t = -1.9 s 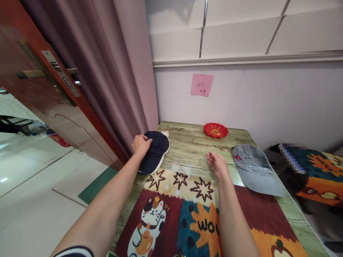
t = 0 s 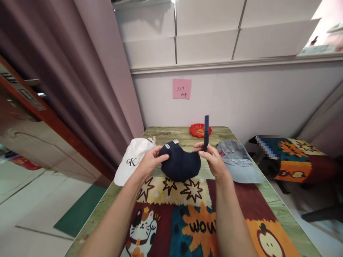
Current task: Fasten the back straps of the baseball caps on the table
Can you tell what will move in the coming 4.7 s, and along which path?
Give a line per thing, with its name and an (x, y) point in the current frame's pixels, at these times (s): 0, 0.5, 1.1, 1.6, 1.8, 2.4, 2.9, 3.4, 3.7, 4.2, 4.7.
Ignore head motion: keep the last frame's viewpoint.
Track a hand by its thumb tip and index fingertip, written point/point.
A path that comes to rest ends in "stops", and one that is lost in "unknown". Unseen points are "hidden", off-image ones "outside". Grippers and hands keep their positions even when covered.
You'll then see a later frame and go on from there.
navy baseball cap: (181, 161) (178, 173) (182, 173) (180, 174) (176, 174) (178, 175) (179, 175) (181, 176) stops
left hand: (170, 156)/(170, 151) (170, 161)/(168, 158) (176, 158)/(175, 152) (176, 158)/(171, 158) (169, 155)/(166, 156) (172, 157)/(169, 157) (168, 158)/(165, 157) (170, 158)/(168, 158) stops
right hand: (197, 152)/(196, 148) (192, 149)/(190, 151) (181, 151)/(183, 157) (175, 153)/(176, 155) (187, 145)/(182, 148) (180, 156)/(177, 157) (177, 155)/(178, 160) (182, 154)/(184, 160) (181, 157)/(182, 162) (181, 159)/(183, 164) (180, 158)/(181, 162)

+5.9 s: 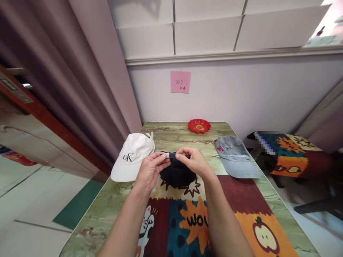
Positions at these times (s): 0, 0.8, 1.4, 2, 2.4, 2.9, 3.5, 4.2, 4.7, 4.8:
left hand: (168, 156)/(165, 154) (171, 157)/(168, 156) (174, 158)/(172, 157) (173, 157)/(169, 152) (176, 160)/(175, 161) (169, 154)/(168, 157) (169, 156)/(165, 160) (177, 151)/(172, 151) (174, 154)/(167, 154) (173, 155)/(166, 155)
right hand: (177, 155)/(177, 159) (180, 155)/(180, 160) (177, 157)/(177, 160) (176, 160)/(174, 156) (177, 159)/(175, 159) (182, 156)/(181, 157) (186, 154)/(189, 162) (178, 155)/(176, 151) (175, 158)/(171, 151) (174, 159)/(170, 151)

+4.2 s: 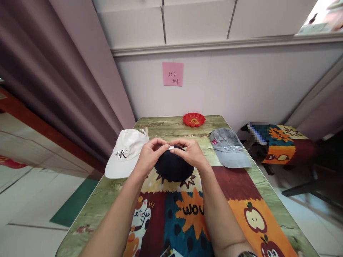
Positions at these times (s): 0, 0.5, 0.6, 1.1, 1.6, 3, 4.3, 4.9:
navy baseball cap: (174, 165) (170, 168) (168, 167) (171, 168) (171, 168) (170, 167) (168, 172) (160, 197)
left hand: (169, 146)/(165, 146) (166, 149)/(159, 150) (165, 150)/(158, 150) (164, 150)/(157, 152) (165, 149)/(157, 151) (163, 155)/(162, 158) (158, 158)/(157, 161) (122, 166)/(148, 156)
right hand: (170, 150)/(168, 146) (167, 153)/(163, 146) (166, 154)/(163, 146) (167, 155)/(164, 150) (166, 154)/(164, 150) (176, 148)/(176, 159) (184, 162)/(190, 165) (186, 151)/(181, 151)

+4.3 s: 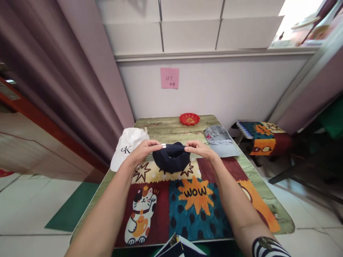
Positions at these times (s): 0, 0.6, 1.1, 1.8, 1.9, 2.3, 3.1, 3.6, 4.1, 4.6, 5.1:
navy baseball cap: (171, 158) (167, 175) (172, 170) (173, 162) (172, 162) (174, 162) (174, 167) (171, 169) (178, 174) (177, 177) (178, 183)
left hand: (163, 147)/(162, 150) (134, 152)/(156, 143) (150, 153)/(161, 145) (153, 155)/(161, 150) (151, 155)/(160, 150) (152, 155)/(162, 148) (150, 156)/(166, 149) (139, 160)/(158, 148) (158, 161)/(167, 158) (147, 161)/(159, 157) (147, 160)/(160, 161)
right hand: (184, 149)/(189, 153) (185, 140)/(182, 140) (194, 152)/(178, 149) (197, 151)/(180, 148) (194, 152)/(178, 150) (192, 153)/(181, 152) (191, 158)/(182, 158) (195, 156)/(183, 151) (201, 157)/(194, 152) (204, 158)/(195, 158) (203, 159)/(193, 160)

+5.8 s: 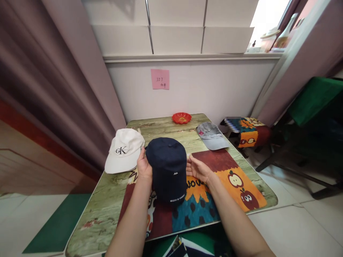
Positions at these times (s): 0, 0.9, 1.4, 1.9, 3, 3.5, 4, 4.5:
navy baseball cap: (167, 167) (184, 139) (211, 119) (212, 126) (212, 133) stops
left hand: (145, 149)/(153, 144) (152, 151)/(164, 147) (160, 151)/(168, 147) (161, 152)/(168, 147) (162, 152)/(168, 148) (164, 155)/(169, 153) (131, 133)/(130, 133) (117, 144)/(116, 144)
right hand: (188, 157)/(182, 162) (203, 147)/(202, 146) (223, 133)/(223, 130) (225, 137)/(226, 135) (220, 142)/(220, 148) (181, 141)/(181, 146) (178, 145)/(179, 149) (179, 145)/(179, 148)

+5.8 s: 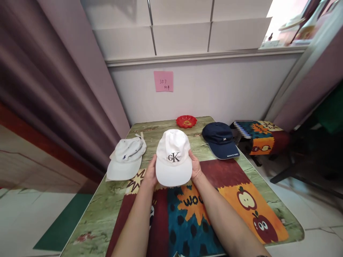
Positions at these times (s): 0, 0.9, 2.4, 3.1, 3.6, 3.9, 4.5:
white CK baseball cap: (174, 157) (176, 162) (176, 163) (174, 162) (174, 160) (174, 159) (169, 149)
right hand: (187, 150)/(175, 151) (192, 147)/(178, 146) (190, 147)/(178, 146) (188, 147)/(175, 148) (187, 147)/(177, 147) (190, 145)/(183, 145) (188, 141)/(187, 138)

